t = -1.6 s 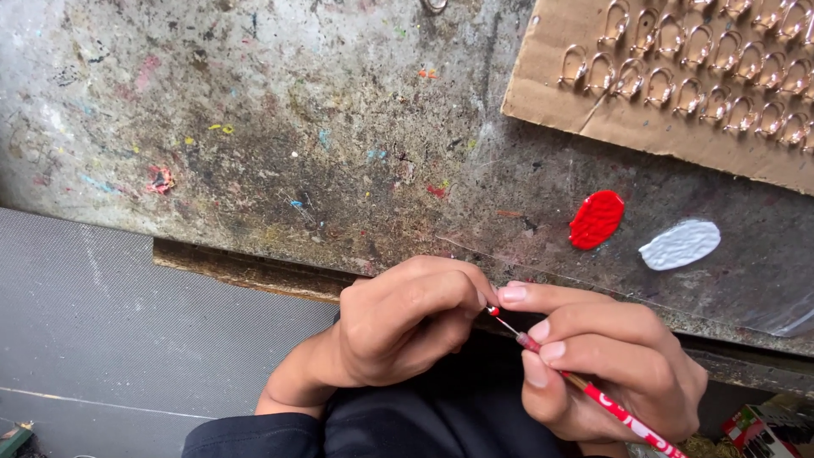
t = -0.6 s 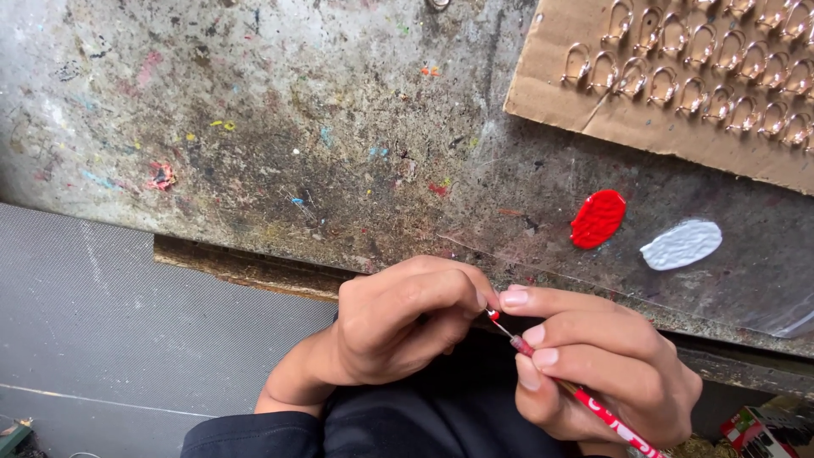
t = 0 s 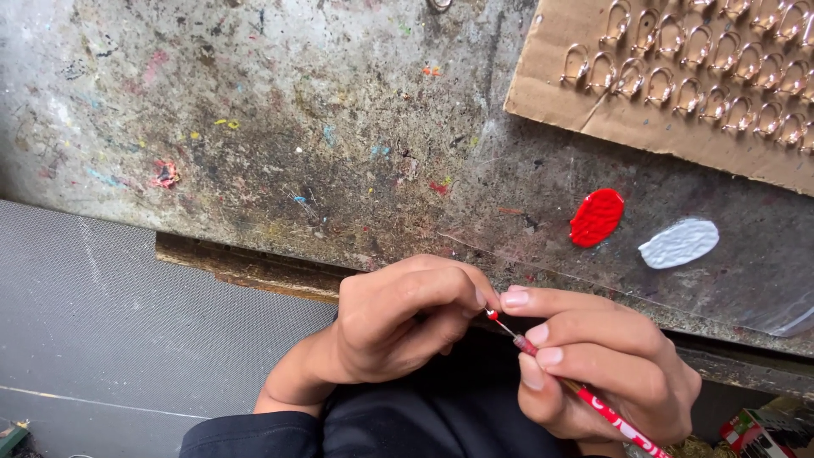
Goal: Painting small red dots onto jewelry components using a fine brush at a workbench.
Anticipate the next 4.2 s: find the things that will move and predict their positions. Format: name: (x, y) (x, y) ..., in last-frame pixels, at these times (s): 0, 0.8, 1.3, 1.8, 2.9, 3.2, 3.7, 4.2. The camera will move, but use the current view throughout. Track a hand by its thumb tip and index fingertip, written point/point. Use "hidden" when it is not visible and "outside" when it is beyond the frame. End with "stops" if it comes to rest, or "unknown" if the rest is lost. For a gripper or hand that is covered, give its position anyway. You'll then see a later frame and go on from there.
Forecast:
red patterned fine brush: (582, 393) (626, 437) (687, 450) (684, 451) (678, 441) (671, 438) (719, 431) (688, 358)
rose-gold U-shaped jewelry piece: (490, 313) (496, 321) hidden hidden outside stops
left hand: (465, 311)/(472, 299) (477, 312)/(487, 306) (710, 358)/(734, 367) outside outside (489, 42)/outside (531, 382)/(528, 365) (519, 368)/(526, 364)
right hand: (526, 355)/(555, 354) (582, 408)/(619, 407) (652, 407)/(664, 405) (660, 406)/(662, 402) (655, 400)/(667, 403) (643, 394)/(661, 398) (689, 394)/(688, 382) (658, 303)/(682, 347)

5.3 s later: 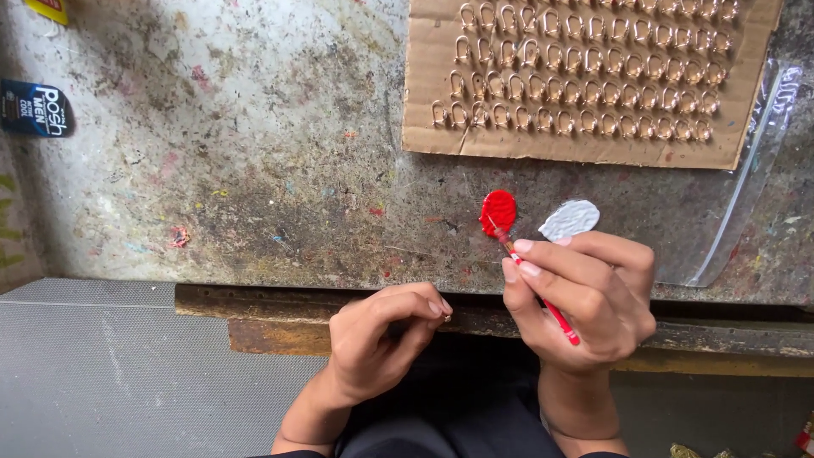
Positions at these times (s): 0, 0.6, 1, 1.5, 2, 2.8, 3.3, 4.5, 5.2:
red patterned fine brush: (532, 280) (532, 277) (532, 277) (551, 289) (522, 342) (508, 337) stops
rose-gold U-shaped jewelry piece: (445, 316) (446, 313) (442, 311) (441, 298) (426, 288) (421, 284) stops
left hand: (433, 314)/(431, 311) (431, 314)/(434, 312) (431, 314)/(431, 310) (432, 301)/(429, 295) (423, 292)/(420, 284) stops
right hand: (512, 252)/(524, 272) (514, 253)/(529, 273) (514, 256)/(528, 272) (533, 270)/(562, 285) (469, 325)/(487, 330) (459, 316)/(474, 311) (462, 312)/(476, 309) (463, 322)/(478, 312) (459, 323)/(477, 314)

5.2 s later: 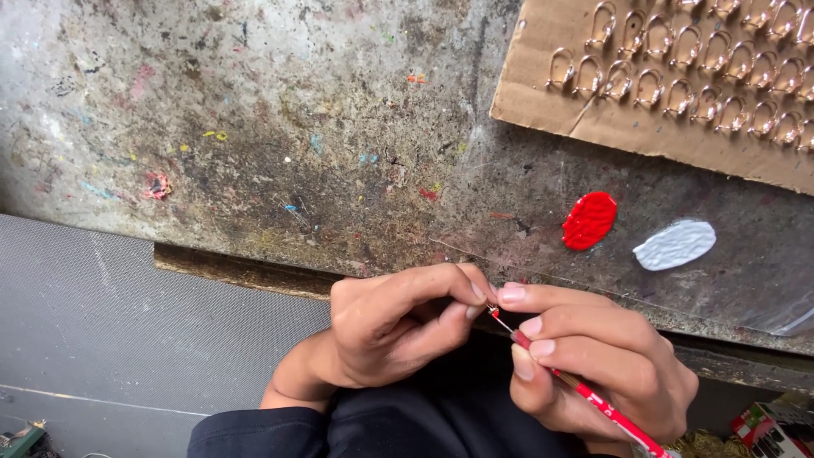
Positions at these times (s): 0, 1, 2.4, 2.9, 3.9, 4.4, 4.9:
left hand: (472, 306)/(472, 289) (469, 310)/(471, 291) (468, 310)/(470, 288) (466, 307)/(471, 289) (470, 305)/(472, 291) (463, 307)/(459, 298) (463, 308)/(459, 301)

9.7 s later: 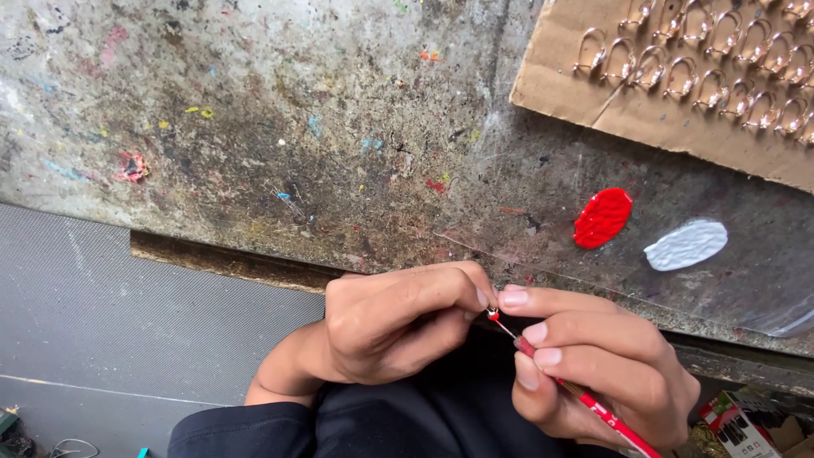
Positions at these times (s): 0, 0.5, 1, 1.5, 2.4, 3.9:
red patterned fine brush: (579, 393) (579, 396) (584, 402) outside outside outside
rose-gold U-shaped jewelry piece: (491, 313) (489, 316) (493, 318) (508, 341) hidden hidden
left hand: (464, 310)/(473, 306) (461, 310)/(470, 311) (467, 312)/(474, 307) (479, 320)/(490, 313) unknown
right hand: (523, 356)/(553, 355) (521, 358)/(550, 357) (527, 362)/(553, 360) (609, 429)/(634, 422) (691, 424)/(692, 422) (695, 404)/(703, 427)

